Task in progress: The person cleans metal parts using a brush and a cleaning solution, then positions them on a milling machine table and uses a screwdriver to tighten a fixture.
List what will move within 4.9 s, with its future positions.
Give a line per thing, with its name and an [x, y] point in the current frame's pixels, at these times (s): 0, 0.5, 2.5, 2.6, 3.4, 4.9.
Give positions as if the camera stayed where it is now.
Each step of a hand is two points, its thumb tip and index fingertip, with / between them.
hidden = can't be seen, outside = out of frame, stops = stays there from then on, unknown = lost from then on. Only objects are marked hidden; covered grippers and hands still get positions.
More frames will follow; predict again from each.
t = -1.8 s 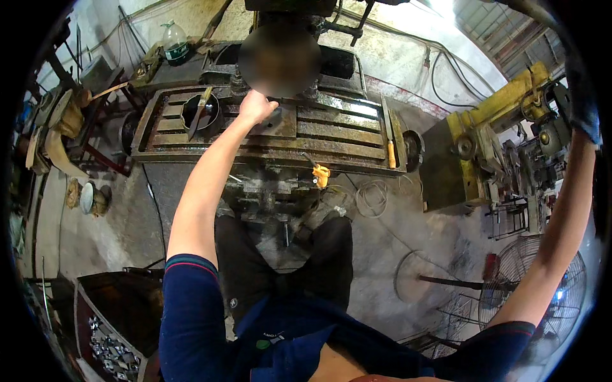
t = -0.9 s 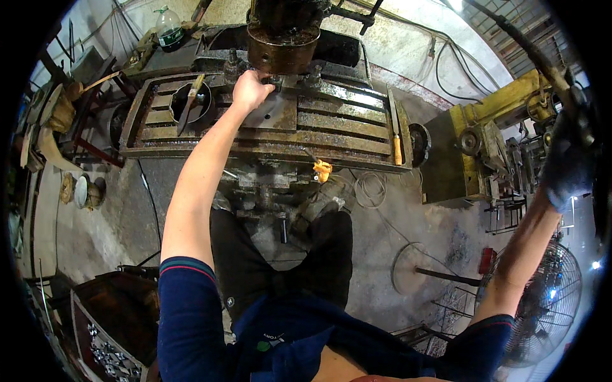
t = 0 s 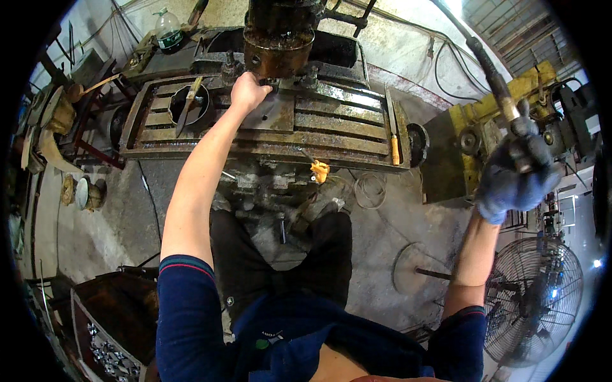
long feed lever with wrapped handle: [490, 69] [494, 76] [493, 66] [491, 68] [465, 87] [516, 65]
left hand: [269, 89]/[260, 88] [269, 90]/[264, 91] [216, 246]/[215, 241] [215, 246]/[214, 241] [221, 249]/[222, 248] [219, 238]/[220, 237]
right hand: [556, 174]/[536, 134] [550, 174]/[516, 143] [529, 174]/[518, 170] [527, 175]/[514, 171] [509, 189]/[464, 155] [586, 150]/[558, 105]

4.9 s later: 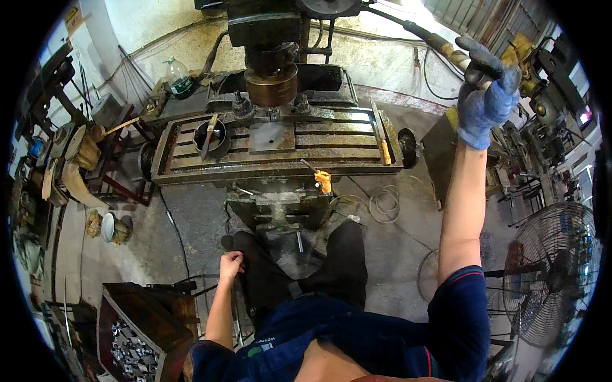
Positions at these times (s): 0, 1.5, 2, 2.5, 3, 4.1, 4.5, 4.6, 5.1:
long feed lever with wrapped handle: [432, 40] [446, 1] [446, 1] [446, 1] [446, 1] hidden hidden hidden hidden
orange air blow gun with metal nozzle: [322, 180] [322, 180] [322, 180] [322, 180] [322, 180] [329, 171] [335, 169] [341, 166] [303, 162]
left hand: [242, 255]/[243, 254] [231, 273]/[231, 273] [222, 271]/[223, 269] [219, 255]/[220, 255] [222, 262]/[222, 260] [253, 261]/[254, 257] [279, 254]/[281, 245] [295, 237]/[297, 225] [279, 227]/[276, 208]
right hand: [515, 71]/[473, 51] [361, 14]/[353, 16] [325, 3]/[320, 11] outside outside [329, 184]/[330, 182] [331, 182]/[338, 170] [331, 187]/[342, 163] [307, 179]/[323, 173]

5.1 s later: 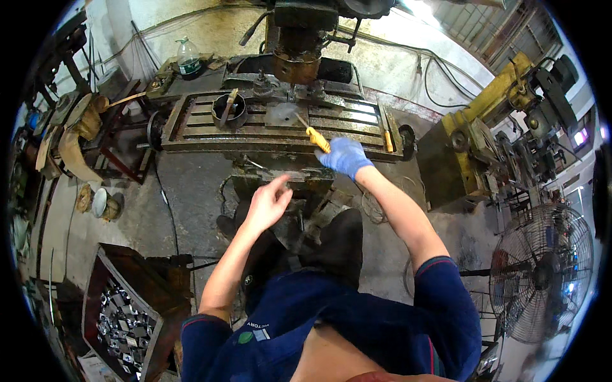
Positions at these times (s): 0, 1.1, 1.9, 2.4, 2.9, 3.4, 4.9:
orange air blow gun with metal nozzle: [317, 138] [315, 217] [327, 142] [337, 150] [329, 159] stops
small shiny metal block: hidden hidden hidden hidden [261, 129] [283, 108] [288, 96]
left hand: [289, 196]/[288, 178] [254, 204]/[260, 195] [118, 306]/[108, 290] [93, 291]/[91, 288] [264, 130]/[257, 126] [285, 113]/[283, 108] [289, 101]/[283, 96]
right hand: [318, 155]/[332, 153] [329, 231]/[339, 224] [331, 154]/[334, 150] [329, 160]/[331, 156] [349, 181]/[351, 183] [385, 208]/[382, 209] [496, 18]/[502, 4]

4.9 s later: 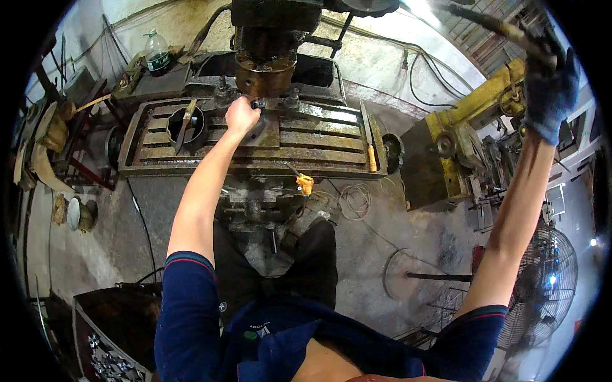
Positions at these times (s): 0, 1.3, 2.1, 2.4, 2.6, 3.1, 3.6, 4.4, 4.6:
long feed lever with wrapped handle: [495, 26] [448, 75] [450, 74] [453, 70] [443, 79] [439, 75] [438, 74] [433, 77] [431, 80]
flat wooden-handled brush: [185, 124] [185, 124] [185, 124] [185, 124] [185, 124] [186, 120] [182, 120] [241, 111] [243, 111]
left hand: [257, 110]/[251, 103] [256, 111]/[249, 104] [256, 110]/[248, 105] [255, 109]/[248, 103] [256, 111]/[248, 106] [189, 134]/[180, 119] [172, 140]/[171, 133] [232, 116]/[231, 114] [233, 120]/[232, 117]
right hand: [534, 46]/[543, 33] [509, 140]/[481, 124] [508, 134]/[478, 123] [515, 127]/[484, 119] [502, 140]/[477, 123] [496, 138]/[472, 127] [501, 138]/[469, 123] [496, 142]/[466, 137] [487, 146]/[457, 141]

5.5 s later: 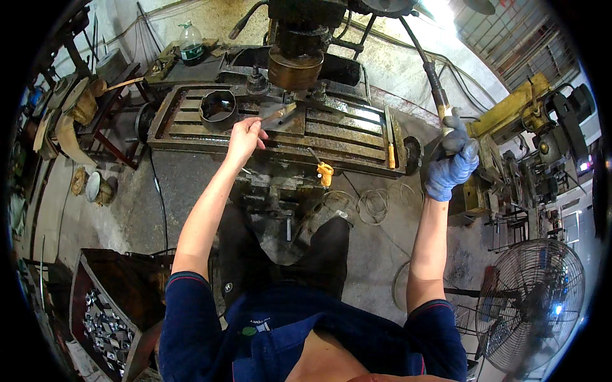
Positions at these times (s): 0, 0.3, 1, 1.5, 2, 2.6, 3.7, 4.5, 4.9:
long feed lever with wrapped handle: [435, 84] [442, 79] [460, 71] [490, 48] [509, 33] [505, 25] hidden hidden hidden
orange air blow gun with metal nozzle: [324, 172] [324, 172] [324, 172] [324, 172] [324, 172] [328, 170] [298, 116] [313, 186] [291, 211]
flat wooden-handled brush: [276, 116] [279, 114] [280, 106] [278, 100] [253, 99] [221, 98] [214, 106] stops
small shiny metal block: hidden hidden hidden hidden hidden hidden hidden [91, 305] [77, 267]
left hand: [258, 122]/[262, 118] [261, 120]/[265, 117] [264, 114]/[266, 110] [265, 108]/[265, 103] [237, 112]/[237, 106] [218, 119]/[211, 109] [54, 207]/[53, 188] [97, 302]/[92, 298] [69, 266]/[74, 247]
right hand: [472, 144]/[449, 147] [486, 141]/[461, 140] [517, 118]/[492, 109] [530, 66]/[532, 63] [540, 77]/[547, 69] [331, 182]/[332, 178] [300, 129]/[312, 128] [315, 204]/[322, 203] [296, 233]/[299, 223]

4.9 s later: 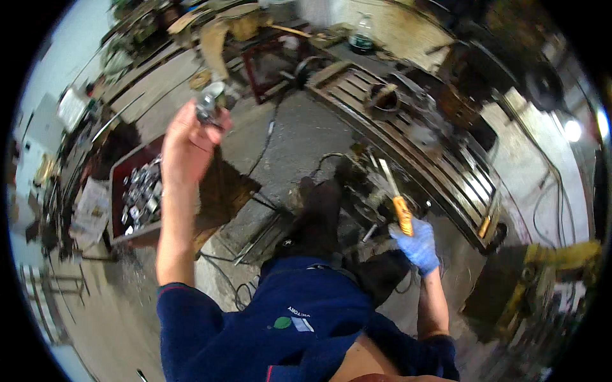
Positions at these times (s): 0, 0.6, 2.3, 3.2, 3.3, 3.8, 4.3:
long feed lever with wrapped handle: hidden hidden hidden [568, 197] [563, 193] [557, 187] [548, 185]
orange air blow gun with metal nozzle: [402, 211] [427, 225] [431, 204] stops
small shiny metal block: [208, 112] [414, 165] [439, 122] [437, 123] [437, 123] [444, 125] [444, 125]
left hand: [190, 108]/[209, 100] [402, 165]/[402, 161] [431, 130]/[435, 121] [430, 131]/[427, 124] [429, 130]/[425, 123] [405, 134]/[407, 130] [328, 177]/[330, 175]
right hand: [393, 231]/[398, 226] [421, 239]/[430, 242] unknown

